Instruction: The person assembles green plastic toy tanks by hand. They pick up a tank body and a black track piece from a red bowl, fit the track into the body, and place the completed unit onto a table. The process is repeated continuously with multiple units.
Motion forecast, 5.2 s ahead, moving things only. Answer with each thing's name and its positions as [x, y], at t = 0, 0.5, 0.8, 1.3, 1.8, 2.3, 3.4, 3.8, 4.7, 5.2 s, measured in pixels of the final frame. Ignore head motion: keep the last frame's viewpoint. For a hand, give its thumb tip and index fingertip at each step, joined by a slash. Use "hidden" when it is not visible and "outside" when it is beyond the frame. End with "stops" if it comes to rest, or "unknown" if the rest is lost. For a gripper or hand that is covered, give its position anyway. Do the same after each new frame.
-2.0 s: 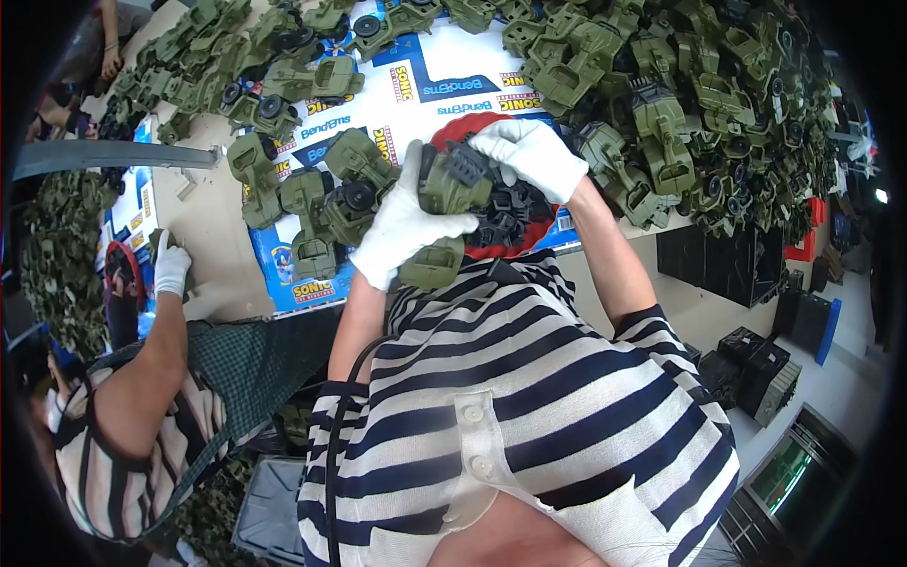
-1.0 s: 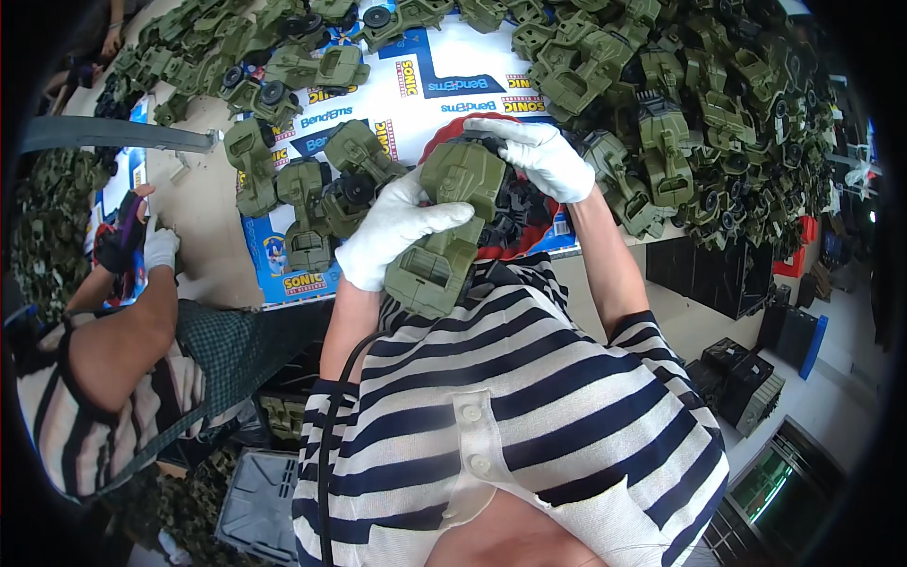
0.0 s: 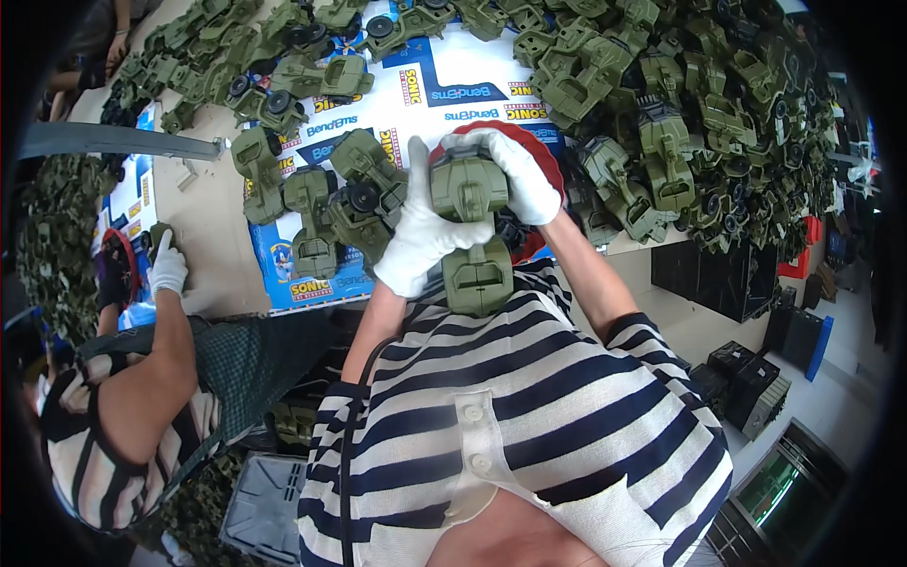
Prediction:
green toy jeep: [473, 230] [460, 238] [413, 215] [439, 157] hidden hidden hidden hidden hidden hidden
green toy jeep: [368, 184] [368, 184] [363, 204] [356, 230] hidden hidden hidden hidden hidden hidden
bunch of green toy jeeps: [308, 207] [308, 207] [308, 207] [308, 207] [319, 207] [327, 191] [804, 277] [846, 200] hidden hidden
black plastic grille piece: [468, 153] [442, 164] hidden hidden hidden hidden hidden hidden hidden hidden
left hand: [485, 220]/[450, 142] [453, 193]/[426, 159] [384, 196]/[339, 151] [385, 245]/[372, 226] [272, 224]/[299, 219] [245, 245]/[276, 215] [806, 273]/[798, 273] [847, 185]/[844, 185] [828, 199]/[824, 182] [713, 287]/[695, 264]
right hand: [492, 141]/[453, 144] [454, 177]/[446, 157] [395, 221]/[393, 176] [422, 152]/[415, 138] [345, 179]/[340, 174] [364, 206]/[382, 144] [788, 289]/[780, 273] [844, 204]/[838, 194] [825, 128]/[824, 122] [805, 195]/[804, 184]

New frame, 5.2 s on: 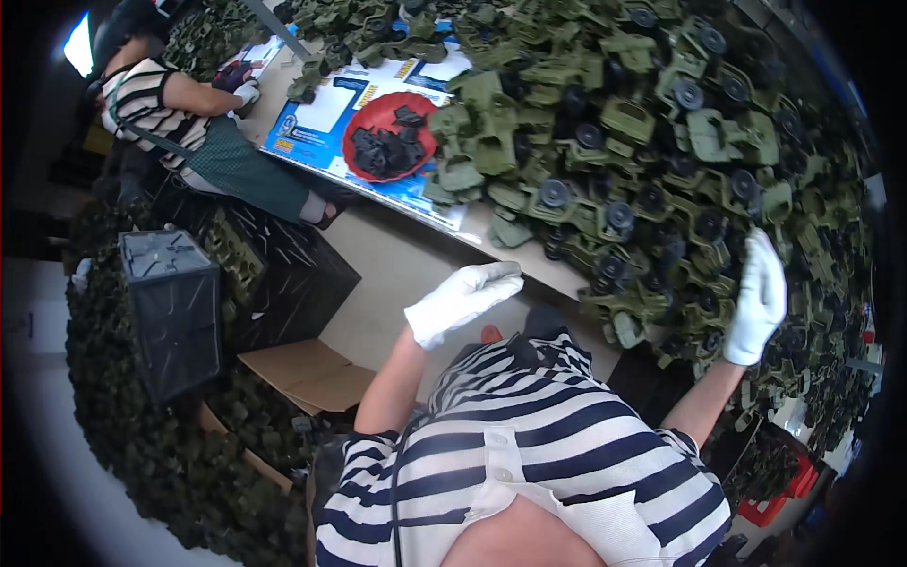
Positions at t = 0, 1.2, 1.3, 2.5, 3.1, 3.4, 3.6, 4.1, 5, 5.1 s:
green toy jeep: hidden [299, 81] [304, 83] [295, 103] [294, 102] [300, 104] [294, 91] stops
green toy jeep: hidden [392, 62] [396, 62] [344, 106] [362, 145] [338, 128] [345, 67] [318, 103] [362, 25] [362, 25]
left hand: [512, 293]/[517, 273] [325, 95]/[324, 103] [326, 97]/[322, 106] [320, 123]/[316, 116] [319, 122]/[323, 117] [325, 119]/[328, 114] [310, 109]/[301, 101] [321, 96]/[340, 95] outside/[356, 4] [334, 32]/[337, 25]
right hand: [752, 256]/[752, 236] [389, 92]/[413, 74] [393, 91]/[421, 70] [321, 123]/[364, 114] [364, 139]/[358, 137] [345, 112]/[341, 103] [339, 92]/[354, 79] [301, 119]/[331, 112] [382, 120]/[399, 120] [398, 128]/[414, 126]

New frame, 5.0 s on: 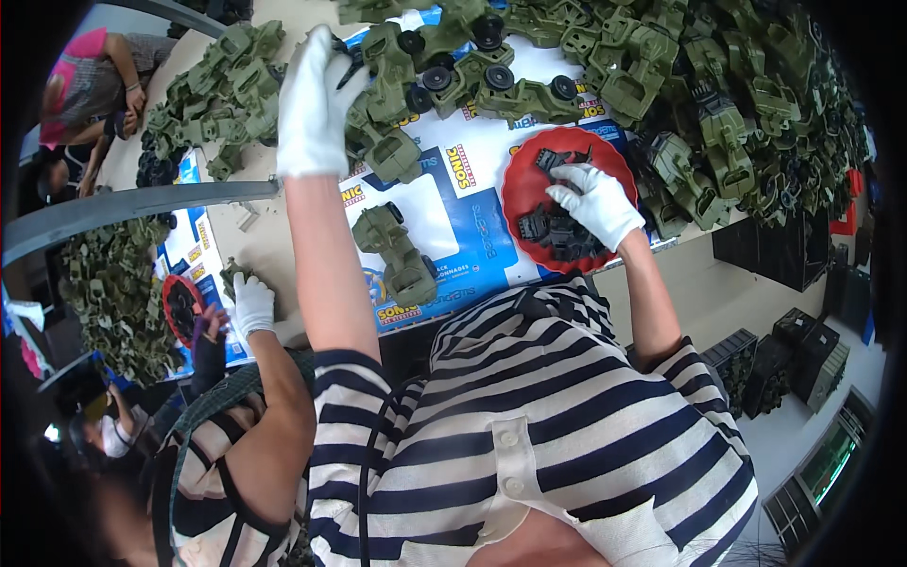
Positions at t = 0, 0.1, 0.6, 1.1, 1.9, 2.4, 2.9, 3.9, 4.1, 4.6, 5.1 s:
green toy jeep: [394, 255] [394, 255] [404, 253] [444, 296] [444, 291] [445, 301] [447, 312] [444, 331] [450, 335] [446, 264] [414, 265]
black plastic grille piece: [558, 162] [556, 165] [514, 167] [460, 172] [466, 196] [477, 186] [476, 192] [464, 203] [464, 210] hidden hidden
left hand: [319, 42]/[319, 49] [347, 115]/[310, 104] [417, 238]/[376, 213] [459, 285]/[462, 229] [481, 266]/[462, 213] [481, 265]/[473, 218] [490, 269]/[478, 219] [457, 237]/[446, 186] [463, 228]/[454, 201] [397, 198]/[401, 188] [389, 154]/[365, 152]
right hand: [553, 191]/[557, 173] [573, 185]/[577, 168] [541, 164]/[550, 148] [462, 182]/[450, 152] [483, 193]/[491, 187] [499, 191]/[475, 175] [504, 200]/[476, 182] [462, 247]/[472, 190] [469, 226]/[471, 201] [556, 159]/[575, 150] [564, 151]/[567, 142]

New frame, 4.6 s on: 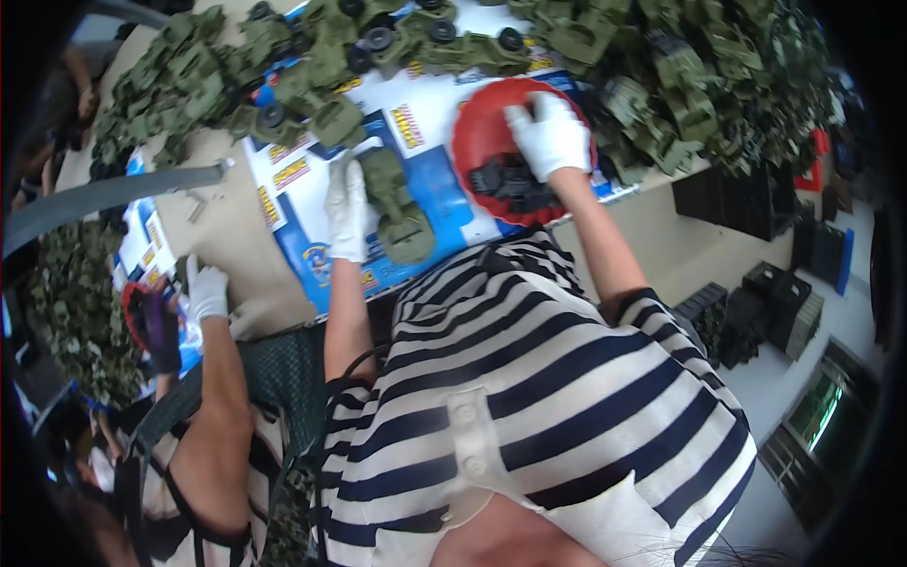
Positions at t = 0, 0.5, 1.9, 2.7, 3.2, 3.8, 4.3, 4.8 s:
green toy jeep: [393, 206] [412, 214] stops
green toy jeep: [323, 108] [326, 112] [389, 211] [414, 228] [421, 224] [423, 244] [333, 245] [341, 207]
black plastic grille piece: hidden [511, 101] [443, 106] [431, 123] [429, 125] [413, 158] hidden hidden
left hand: [344, 165]/[348, 155] [334, 121]/[310, 123] [407, 204]/[383, 164] [437, 206]/[422, 170] [447, 198]/[425, 160] [398, 191]/[400, 152] [291, 203]/[290, 184] [327, 132]/[296, 124]
right hand: [507, 111]/[527, 102] [516, 104]/[518, 95] [437, 108]/[431, 88] [454, 123]/[429, 117] [450, 128]/[423, 116] [422, 193]/[419, 145] [477, 117]/[481, 99] [528, 169]/[530, 140]

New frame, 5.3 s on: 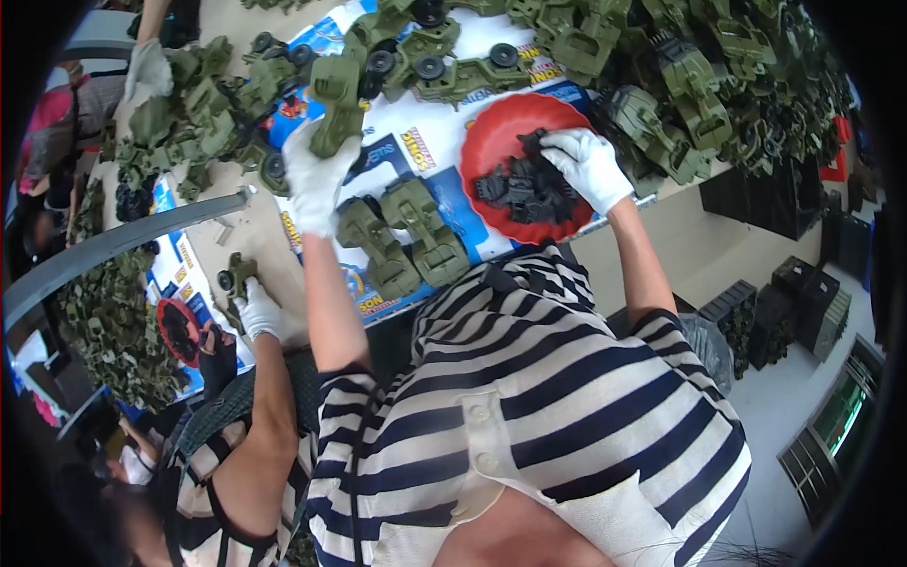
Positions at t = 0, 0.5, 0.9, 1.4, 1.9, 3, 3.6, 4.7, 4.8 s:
green toy jeep: [336, 105] [465, 205] [406, 233] [443, 248] [439, 262] [452, 263] [464, 243] [411, 253] [411, 253]
green toy jeep: [266, 162] [266, 162] [266, 162] [266, 162] [266, 162] [266, 162] [266, 162] [355, 127] [353, 132]
black plastic grille piece: [534, 143] [508, 141] [501, 143] [461, 176] [463, 176] [460, 168] [445, 160] hidden hidden
left hand: [351, 143]/[324, 126] [436, 214]/[430, 165] [416, 219]/[370, 177] [460, 260]/[425, 182] [454, 261]/[430, 183] [471, 255]/[441, 187] [477, 226]/[413, 164] [373, 154]/[332, 112] [363, 159]/[335, 119]
right hand: [546, 158]/[546, 146] [492, 199]/[481, 167] [482, 165]/[491, 135] [444, 152]/[457, 169] [481, 182]/[451, 156] [488, 175]/[461, 163] [465, 156]/[438, 159] [419, 183]/[417, 157] [495, 138]/[495, 125]

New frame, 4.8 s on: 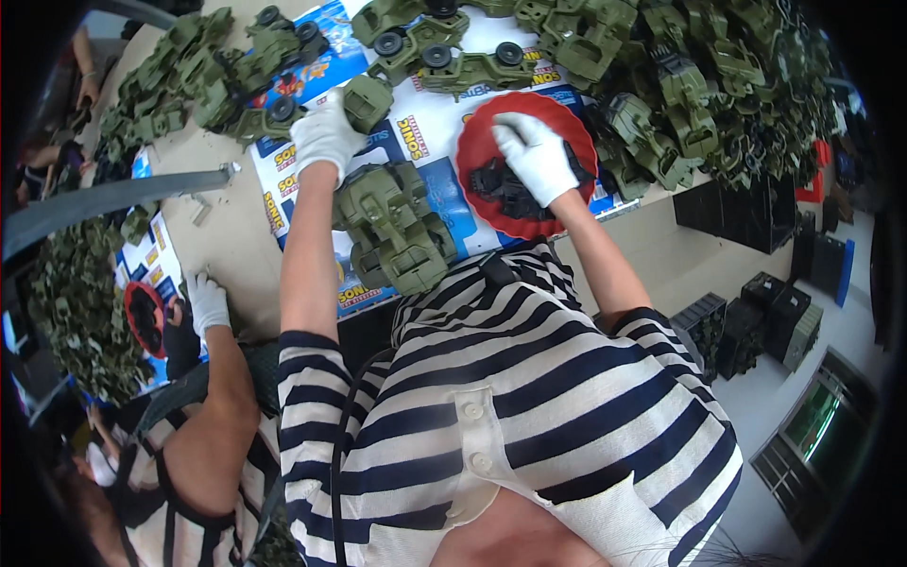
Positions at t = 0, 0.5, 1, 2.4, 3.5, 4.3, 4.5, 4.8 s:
green toy jeep: [351, 113] [393, 119] [389, 170] [471, 246] [474, 254] [491, 197] [502, 192] [464, 194]
green toy jeep: hidden hidden hidden [421, 115] [421, 115] [421, 115] [429, 100] [394, 83]
black plastic grille piece: hidden hidden [536, 145] [504, 151] [467, 163] hidden hidden hidden
left hand: [360, 140]/[337, 97] [380, 144]/[273, 105] [382, 159]/[382, 140] [498, 241]/[491, 175] [477, 213]/[446, 152] [383, 126]/[358, 104] [411, 130]/[416, 88] [375, 101]/[381, 64]
right hand: [497, 131]/[497, 120] [455, 152]/[455, 114] [536, 163]/[542, 136] [529, 164]/[499, 143] [473, 190]/[471, 152] [512, 117]/[497, 102] [509, 116]/[495, 105] [459, 121]/[450, 112]

